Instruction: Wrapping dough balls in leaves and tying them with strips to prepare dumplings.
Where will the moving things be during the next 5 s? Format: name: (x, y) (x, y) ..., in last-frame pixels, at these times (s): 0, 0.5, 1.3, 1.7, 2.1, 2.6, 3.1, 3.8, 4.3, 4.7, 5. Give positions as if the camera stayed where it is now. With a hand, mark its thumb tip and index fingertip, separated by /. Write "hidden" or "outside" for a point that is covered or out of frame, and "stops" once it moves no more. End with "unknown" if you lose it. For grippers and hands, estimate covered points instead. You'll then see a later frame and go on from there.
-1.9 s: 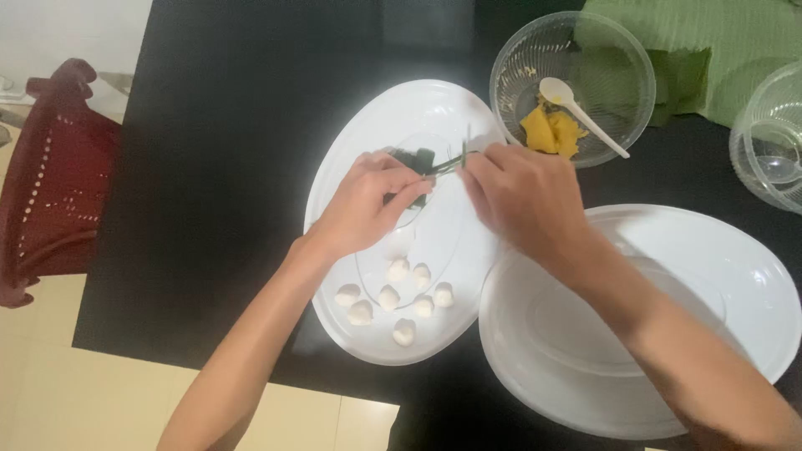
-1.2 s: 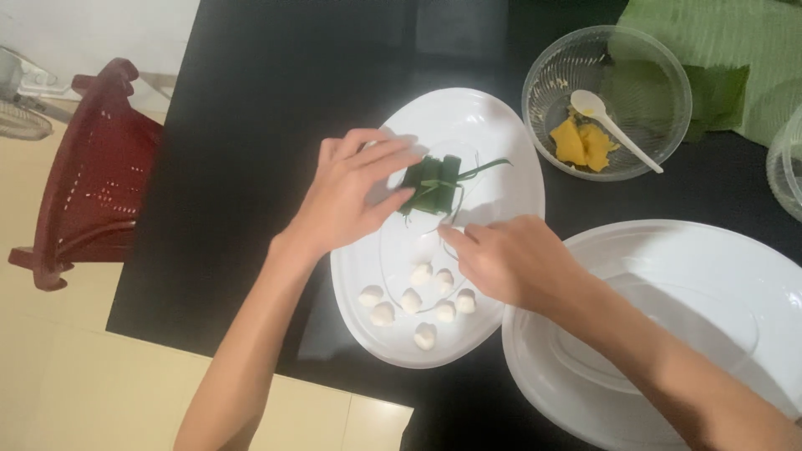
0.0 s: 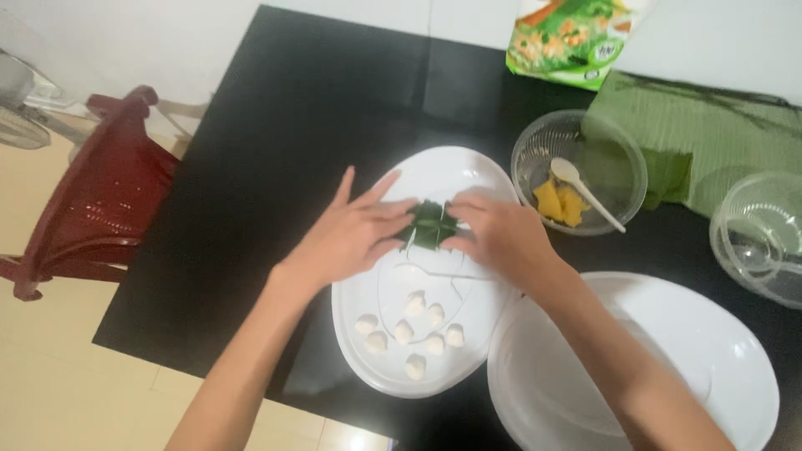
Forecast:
small banana leaf square: (663, 175) (663, 175) (689, 186) outside (772, 346) (751, 335) outside outside outside outside (792, 287)
clear plastic spoon: (779, 264) (779, 264) (779, 264) (779, 264) (779, 264) (775, 257) outside outside outside outside outside
left hand: (401, 247)/(413, 222) (417, 248)/(418, 218) (612, 379)/(596, 326) (717, 334)/(711, 320) (737, 299)/(744, 297) (749, 319)/(737, 294) (764, 274)/(764, 261) outside outside (795, 190)/outside (756, 253)/(775, 249)
right hand: (447, 244)/(448, 210) (447, 247)/(451, 214) (671, 161)/(671, 163) outside outside outside outside outside outside outside outside

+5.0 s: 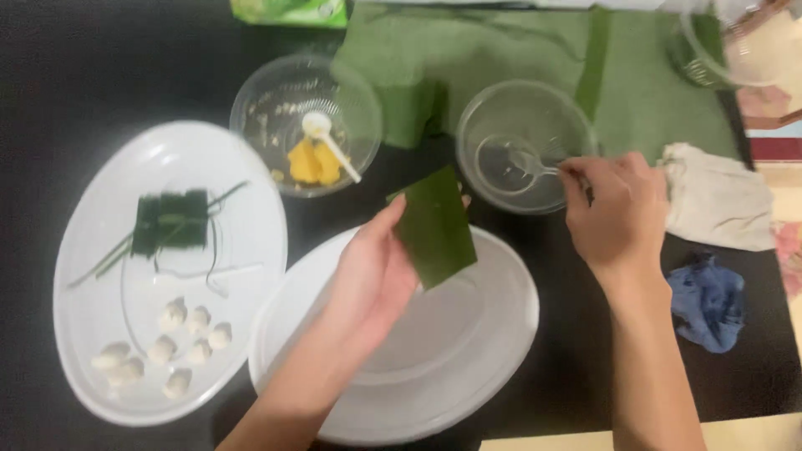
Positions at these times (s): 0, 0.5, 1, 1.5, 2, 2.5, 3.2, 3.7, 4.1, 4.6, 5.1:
small banana leaf square: (435, 228) (390, 311) (401, 329) (406, 323) (404, 301) (408, 313) (405, 307) (379, 317) (277, 409) outside outside
clear plastic spoon: (551, 170) (542, 189) stops
left hand: (403, 199)/(446, 185) (352, 293)/(374, 290) (366, 305)/(398, 289) (371, 293)/(414, 276) (366, 280)/(412, 266) (376, 283)/(414, 270) (367, 281)/(418, 261) (344, 297)/(390, 275) (240, 374)/(297, 353) outside/(109, 424) outside
right hand: (569, 173)/(567, 167) (375, 396)/(378, 300) (389, 418)/(376, 317) (393, 419)/(377, 324) (407, 373)/(403, 270) (395, 408)/(371, 314) (395, 414)/(376, 315) (424, 406)/(415, 301) (413, 331)/(414, 282) (129, 386)/(112, 368) (25, 398)/(28, 392)

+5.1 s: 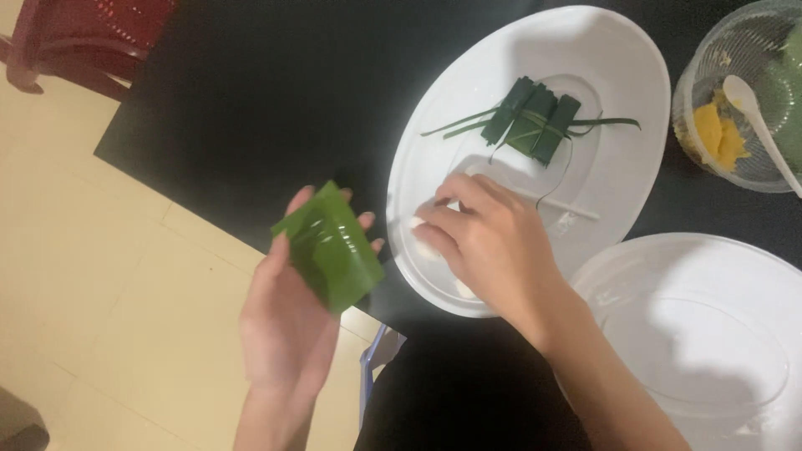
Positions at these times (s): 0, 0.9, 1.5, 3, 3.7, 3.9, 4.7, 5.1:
small banana leaf square: (328, 248) (697, 360) (793, 438) outside outside outside (786, 444) outside
white dough ball: (421, 225) (648, 323) (708, 376) (708, 403) (703, 398) (717, 407) (716, 402) (731, 410)
left hand: (281, 236)/(312, 190) (691, 304)/(720, 305) outside outside (788, 387)/(789, 433) outside outside outside
right hand: (419, 224)/(423, 220) (698, 344)/(715, 307) outside/(801, 367) (782, 435)/(751, 405) (772, 421)/(739, 406) (773, 436)/(753, 401) outside outside

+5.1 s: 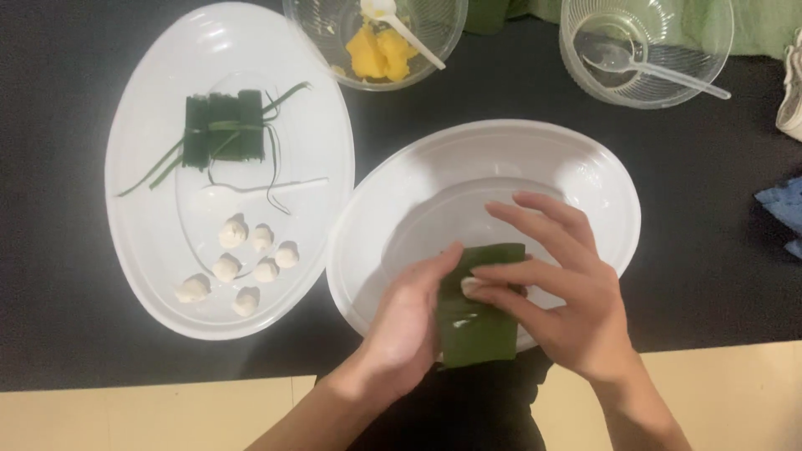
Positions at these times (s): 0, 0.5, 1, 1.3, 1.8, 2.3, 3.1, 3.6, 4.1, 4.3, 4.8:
small banana leaf square: (480, 306) (473, 296) (468, 292) (475, 301) (471, 303) (475, 309) (478, 312) (481, 317) (470, 308) stops
left hand: (462, 243)/(502, 258) (444, 232)/(504, 243) (442, 232)/(500, 249) (451, 238)/(510, 252) (448, 244)/(498, 251) (458, 249)/(499, 274) (461, 251)/(500, 287) (461, 252)/(483, 302) (450, 245)/(500, 246) (451, 247)/(498, 247) (455, 251)/(507, 266)
right hand: (479, 288)/(475, 276) (525, 341)/(472, 277) (469, 294)/(503, 231) (471, 287)/(475, 267) (460, 318)/(467, 265) (467, 304)/(458, 261) (461, 305)/(455, 278) (462, 294)/(471, 299) (466, 299)/(466, 258) (464, 299)/(463, 271) (483, 302)/(482, 298)

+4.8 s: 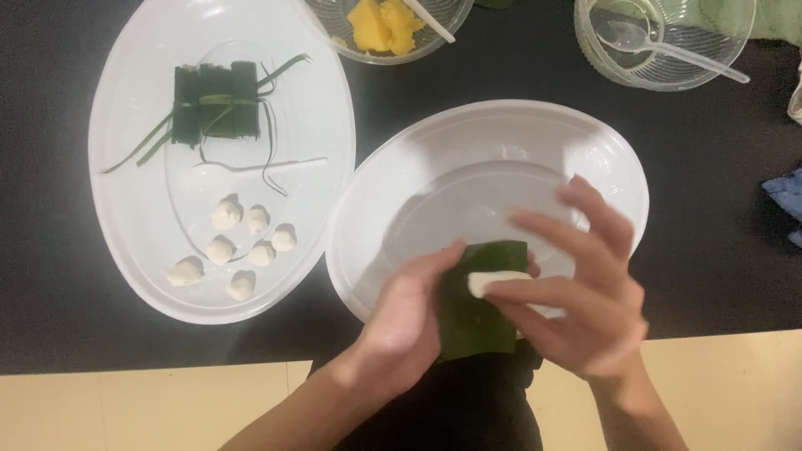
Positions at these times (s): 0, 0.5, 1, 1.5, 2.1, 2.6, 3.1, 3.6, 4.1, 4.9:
small banana leaf square: (480, 302) (474, 298) (472, 302) (477, 289) (480, 293) (481, 292) (494, 309) (486, 301) (495, 302) (501, 293)
white dough ball: (496, 283) (477, 285) (475, 284) (480, 274) (480, 278) (486, 276) (496, 291) (473, 274) hidden hidden
left hand: (464, 239)/(518, 256) (462, 239)/(512, 235) (454, 242)/(485, 267) (453, 228)/(491, 256) (460, 233)/(496, 251) (468, 227)/(512, 234) (484, 253)/(521, 263) (481, 272)/(502, 281) (491, 303)/(506, 293) (502, 265)/(538, 274)
right hand: (494, 293)/(493, 289) (483, 299)/(498, 209) (454, 283)/(462, 265) (461, 275)/(477, 231) (470, 271)/(480, 242) (458, 281)/(479, 235) (505, 259)/(499, 253) (504, 283)/(500, 270) (515, 319)/(506, 282) (520, 283)/(516, 258)

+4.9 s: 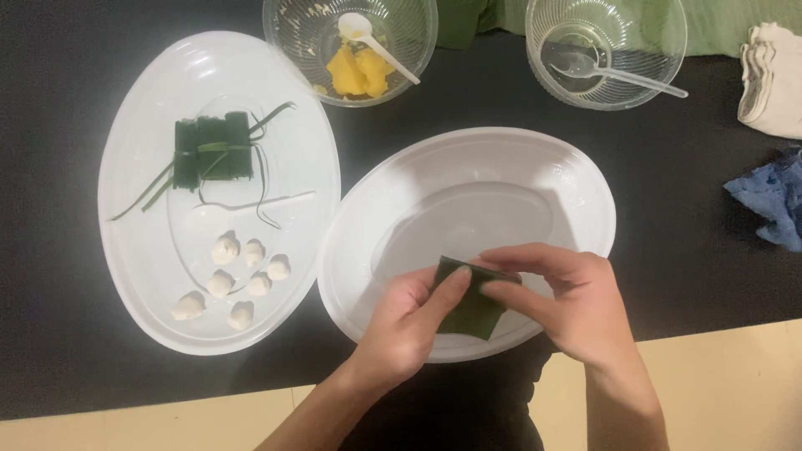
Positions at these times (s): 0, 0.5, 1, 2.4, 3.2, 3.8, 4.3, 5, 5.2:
small banana leaf square: (471, 297) (472, 296) (461, 293) (477, 285) (474, 255) (463, 267) (494, 329) (413, 226) (400, 184)
left hand: (464, 269)/(501, 276) (465, 270)/(489, 291) (457, 280)/(477, 272) (462, 268)/(479, 239) (457, 257)/(469, 230) (483, 274)/(486, 271) (520, 339)/(511, 365) (511, 230)/(515, 199) (461, 188)/(467, 163)
right hand: (489, 287)/(485, 265) (482, 287)/(477, 264) (472, 272)/(466, 261) (482, 286)/(477, 261) (488, 277)/(504, 254) (464, 294)/(470, 289) (498, 350)/(485, 354) (556, 176)/(554, 185) outside

